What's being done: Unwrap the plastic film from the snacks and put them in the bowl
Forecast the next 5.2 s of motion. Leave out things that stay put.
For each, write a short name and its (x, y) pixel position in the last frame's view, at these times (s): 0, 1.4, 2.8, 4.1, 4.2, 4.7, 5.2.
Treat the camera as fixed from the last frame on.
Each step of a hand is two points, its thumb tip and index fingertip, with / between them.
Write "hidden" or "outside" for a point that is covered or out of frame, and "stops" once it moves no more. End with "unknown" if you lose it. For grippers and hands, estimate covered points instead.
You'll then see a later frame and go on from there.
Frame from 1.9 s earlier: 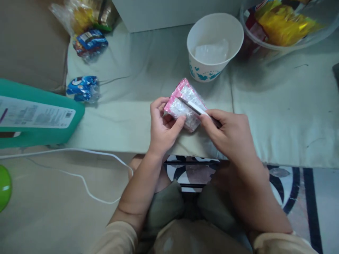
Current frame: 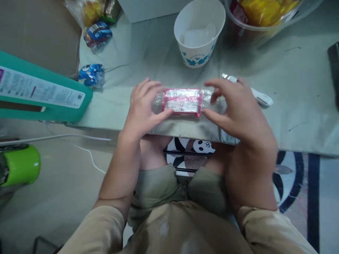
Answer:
pink snack packet: (182, 102) (196, 92) outside stops
clear plastic film: (185, 101) (169, 103) (186, 100) (191, 118) (191, 116) (189, 120) (173, 107)
left hand: (167, 107)/(161, 99) (148, 92)/(145, 103) (149, 96)/(148, 99) (154, 105)/(151, 105) (153, 101)/(152, 102) (164, 111)/(164, 96) (136, 82)/(144, 76)
right hand: (208, 108)/(204, 91) (186, 104)/(188, 79) unknown

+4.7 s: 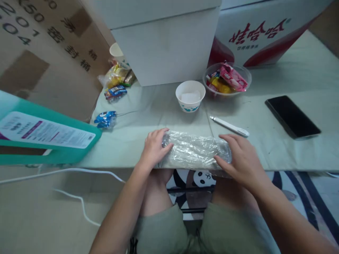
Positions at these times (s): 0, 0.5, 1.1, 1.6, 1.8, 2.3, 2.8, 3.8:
clear plastic film: (194, 150) (183, 140) (190, 158) (191, 151) (195, 148) (193, 147) (194, 135) (194, 94)
left hand: (171, 143)/(170, 131) (159, 125)/(159, 120) (179, 136)/(183, 149) (186, 143)/(177, 127) (189, 139)/(186, 136) (181, 140)/(180, 137) (178, 127)/(177, 122) (178, 100)/(171, 118)
right hand: (216, 153)/(216, 136) (192, 143)/(195, 147) (206, 148)/(204, 152) (198, 144)/(209, 117) (204, 141)/(213, 119) (206, 140)/(207, 138) (203, 140)/(208, 132) (193, 96)/(203, 94)

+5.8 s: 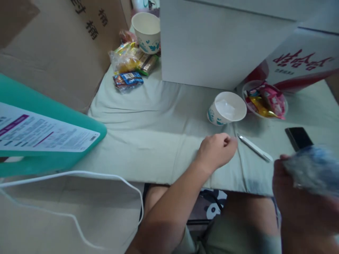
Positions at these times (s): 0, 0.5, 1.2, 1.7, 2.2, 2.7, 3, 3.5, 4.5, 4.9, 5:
white utility knife: (255, 148) (256, 145) (256, 136) (232, 143) (262, 149) (269, 152) stops
blue cookie packet: (315, 169) (252, 143) (213, 116) (198, 116) (193, 123) (208, 143) (205, 142) (207, 142) (209, 140) (211, 142) (210, 143)
blue cookie packet: (321, 171) (255, 146) (216, 119) (201, 118) (197, 126) (211, 145) (209, 145) (212, 144) (218, 141) stops
clear plastic film: (311, 171) (248, 145) (215, 117) (200, 117) (197, 125) (209, 143) (205, 142) (219, 147) (212, 142) (209, 146) (208, 148)
left hand: (236, 141)/(230, 151) (278, 150)/(253, 132) (216, 119)/(211, 104) (199, 119)/(197, 105) (192, 123)/(193, 119) (206, 136)/(210, 139) (203, 120)/(203, 125) (195, 120)/(197, 123) (195, 123)/(194, 124) (206, 137)/(202, 138) (208, 132)/(204, 138)
right hand: (223, 151)/(220, 128) (257, 161)/(265, 145) (263, 149)/(250, 154) (239, 147)/(235, 154) (254, 153)/(253, 145) (207, 155)/(213, 132) (210, 153)/(215, 134) (244, 154)/(241, 154) (220, 165)/(218, 166) (223, 156)/(218, 144) (218, 157)/(215, 141)

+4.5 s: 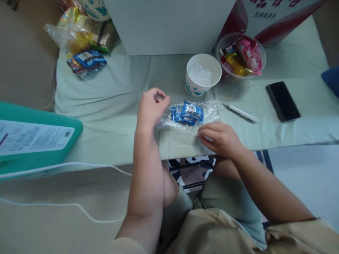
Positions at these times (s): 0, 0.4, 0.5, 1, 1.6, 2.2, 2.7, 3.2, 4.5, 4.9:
blue cookie packet: (184, 114) (187, 116) (186, 117) (195, 122) (271, 104) outside (231, 31) (231, 35) stops
blue cookie packet: (192, 113) (192, 114) (191, 115) (199, 119) (284, 107) (266, 11) (245, 23) (268, 17) (264, 44) (264, 44)
clear plastic film: (190, 116) (189, 120) (187, 123) (177, 130) (189, 120) (194, 117) (198, 117) (201, 118) (221, 114) (214, 123)
left hand: (169, 99)/(167, 101) (183, 112)/(179, 114) (183, 106)/(180, 113) (181, 94)/(181, 100) (168, 92)/(170, 96) (177, 91)/(180, 95) (181, 90)/(184, 96) (187, 88)/(186, 94) (193, 102)/(190, 103) (172, 101)/(177, 102)
right hand: (199, 136)/(198, 137) (201, 127)/(195, 117) (197, 129)/(191, 115) (193, 129)/(186, 114) (251, 111)/(263, 94) (247, 8)/outside (233, 26)/(238, 28) (249, 27)/(252, 7) (262, 103)/(262, 102) (243, 113)/(245, 118)

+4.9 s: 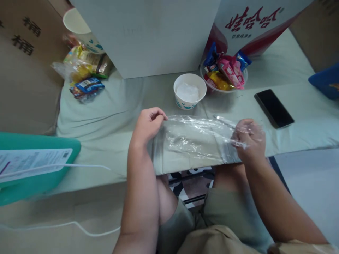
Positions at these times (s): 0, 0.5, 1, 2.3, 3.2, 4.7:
clear plastic film: (204, 136) (194, 137) (217, 142) (198, 124) (219, 139) (211, 133)
left hand: (163, 118)/(167, 119) (178, 131)/(172, 120) (177, 120)/(180, 119) (175, 99)/(194, 111) (199, 123)/(201, 135) (184, 122)/(183, 121)
right hand: (231, 125)/(235, 129) (222, 135)/(224, 135) (247, 133)/(248, 139) (203, 127)/(205, 126) (226, 147)/(230, 156) (218, 139)/(226, 132)

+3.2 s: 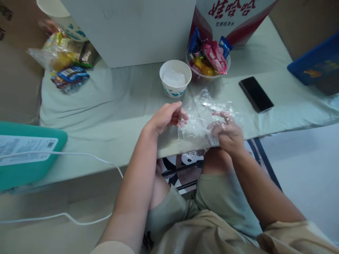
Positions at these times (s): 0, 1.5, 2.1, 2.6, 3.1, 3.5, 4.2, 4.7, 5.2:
pink snack packet: (215, 57) (215, 57) (215, 57) (215, 57) (215, 57) (215, 57) (270, 49) (323, 55) (321, 59)
blue cookie packet: (195, 42) (195, 42) (195, 42) (195, 42) (195, 42) (195, 42) (261, 20) (337, 23) outside
blue cookie packet: (225, 46) (225, 46) (225, 46) (225, 46) (225, 46) (225, 46) (284, 43) outside (335, 62)
clear plastic film: (203, 121) (195, 116) (193, 104) (167, 72) (174, 79) (176, 76) (216, 29) (304, 18) (304, 25)
white paper cup with teal pattern: (175, 78) (175, 78) (175, 78) (175, 78) (174, 78) (180, 74) (218, 37) (302, 22) (298, 32)
clear plastic bowl: (208, 61) (208, 61) (208, 61) (208, 61) (208, 60) (207, 61) (258, 53) (311, 60) (311, 63)
left hand: (184, 107)/(186, 119) (169, 106)/(168, 105) (190, 106)/(188, 108) (164, 66)/(156, 67) (170, 83)/(168, 69) (181, 80)/(176, 73) (208, 55)/(202, 53) (286, 37)/(278, 38) (230, 68)/(231, 67)
right hand: (210, 130)/(214, 138) (202, 121)/(209, 115) (207, 113)/(205, 110) (211, 83)/(213, 81) (224, 71)/(220, 68) (222, 69)/(220, 70) (263, 70)/(263, 76) (301, 81)/(298, 89) (296, 80)/(295, 87)

